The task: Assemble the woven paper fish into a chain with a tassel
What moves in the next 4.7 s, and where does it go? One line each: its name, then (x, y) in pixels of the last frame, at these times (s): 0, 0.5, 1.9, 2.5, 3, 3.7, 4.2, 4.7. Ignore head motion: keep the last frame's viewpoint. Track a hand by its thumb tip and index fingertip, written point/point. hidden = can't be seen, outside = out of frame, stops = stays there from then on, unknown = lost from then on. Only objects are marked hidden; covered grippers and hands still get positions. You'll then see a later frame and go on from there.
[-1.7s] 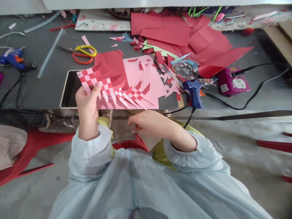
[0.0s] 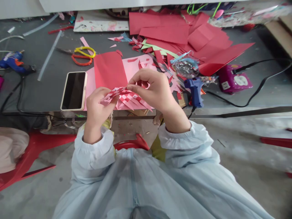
red and pink woven paper fish chain: (120, 94) (113, 90) (110, 92) (110, 87) (109, 84) (107, 84) stops
left hand: (120, 97)/(115, 99) (106, 87)/(100, 88) (104, 93)/(89, 88) (101, 89)/(86, 88) (102, 82)/(94, 79) stops
right hand: (127, 85)/(129, 89) (146, 95)/(149, 99) (128, 91)/(127, 89) (131, 90)/(127, 87) (137, 85)/(138, 87) (143, 115)/(141, 118) (148, 91)/(153, 99) (154, 106)/(163, 112)

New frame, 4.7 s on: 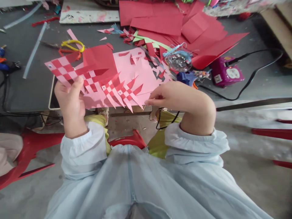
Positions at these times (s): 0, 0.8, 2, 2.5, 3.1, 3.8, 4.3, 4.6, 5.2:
red and pink woven paper fish chain: (93, 82) (119, 77) (129, 74) (128, 77) (126, 77) (122, 76) (111, 77) (108, 78) (122, 30)
left hand: (85, 78)/(78, 75) (119, 93)/(113, 79) (123, 79)/(117, 79) (122, 79)/(117, 79) (121, 78)/(114, 79) (114, 76)/(107, 76) (104, 79)/(99, 80) (101, 79)/(97, 80) (124, 30)/(105, 37)
right hand: (145, 102)/(154, 108) (102, 104)/(107, 82) unknown

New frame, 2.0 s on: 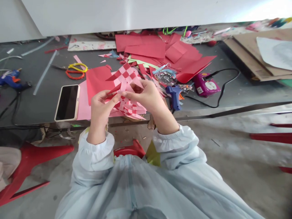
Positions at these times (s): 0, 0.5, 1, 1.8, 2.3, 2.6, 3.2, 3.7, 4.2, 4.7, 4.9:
red and pink woven paper fish chain: (126, 90) (125, 92) (124, 92) (120, 91) (112, 93) (109, 93) (119, 63) (116, 73) (108, 78) stops
left hand: (121, 95)/(117, 94) (121, 94)/(116, 94) (119, 94)/(114, 94) (114, 92)/(108, 92) (106, 94)/(102, 95) (103, 95)/(100, 96) (121, 67)/(108, 69) (107, 57)/(103, 61) (103, 66)/(96, 71) stops

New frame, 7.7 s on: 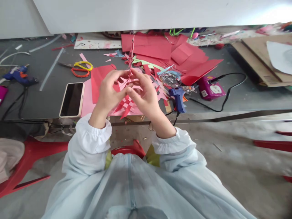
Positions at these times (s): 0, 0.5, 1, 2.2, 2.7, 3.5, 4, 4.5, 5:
red and pink woven paper fish chain: (129, 80) (144, 71) (144, 71) (117, 77) (119, 74) (93, 72) (102, 74) (100, 82) (98, 78)
left hand: (134, 85)/(130, 75) (142, 94)/(144, 77) (114, 77)/(124, 87) (100, 109)/(102, 107) (91, 97)/(93, 92) (92, 76)/(77, 62) (93, 66)/(86, 58) (95, 97)/(96, 89) (113, 114)/(113, 106)
right hand: (128, 90)/(128, 70) (145, 75)/(142, 75) (149, 65)/(146, 70) (123, 66)/(124, 63) (122, 65)/(123, 62) (103, 83)/(79, 71) (123, 77)/(109, 70) (132, 111)/(128, 109) (126, 104)/(125, 97)

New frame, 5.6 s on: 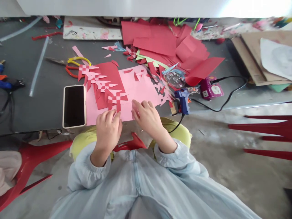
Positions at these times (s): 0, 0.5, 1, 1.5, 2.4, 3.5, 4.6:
light blue tassel: (169, 70) (169, 70) (169, 70) (169, 70) (173, 65) (153, 130) (162, 113)
left hand: (119, 120)/(121, 113) (121, 119)/(127, 112) (137, 118)/(144, 115) (148, 118)/(150, 115) (171, 58)/(165, 59) (168, 123)/(160, 122) (168, 124)/(168, 127)
right hand: (133, 110)/(132, 102) (139, 108)/(137, 103) (164, 121)/(159, 116) (195, 129)/(184, 123) (240, 86)/(220, 90) (172, 115)/(166, 118) (178, 103)/(179, 108)

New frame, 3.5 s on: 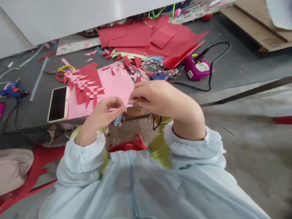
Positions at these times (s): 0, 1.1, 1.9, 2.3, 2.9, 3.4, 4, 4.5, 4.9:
light blue tassel: (119, 119) (131, 102) (211, 37) (212, 36) (154, 76) (137, 116) (134, 128) (133, 119) (129, 124)
left hand: (127, 108)/(122, 110) (129, 110)/(132, 114) (152, 57)/(153, 61) unknown
right hand: (131, 100)/(130, 105) (144, 89)/(147, 94) (229, 24)/(216, 39) (243, 6)/(218, 36) (166, 47)/(167, 56) (134, 99)/(136, 105) (140, 100)/(139, 104) (134, 102)/(132, 105) (129, 106)/(127, 110)

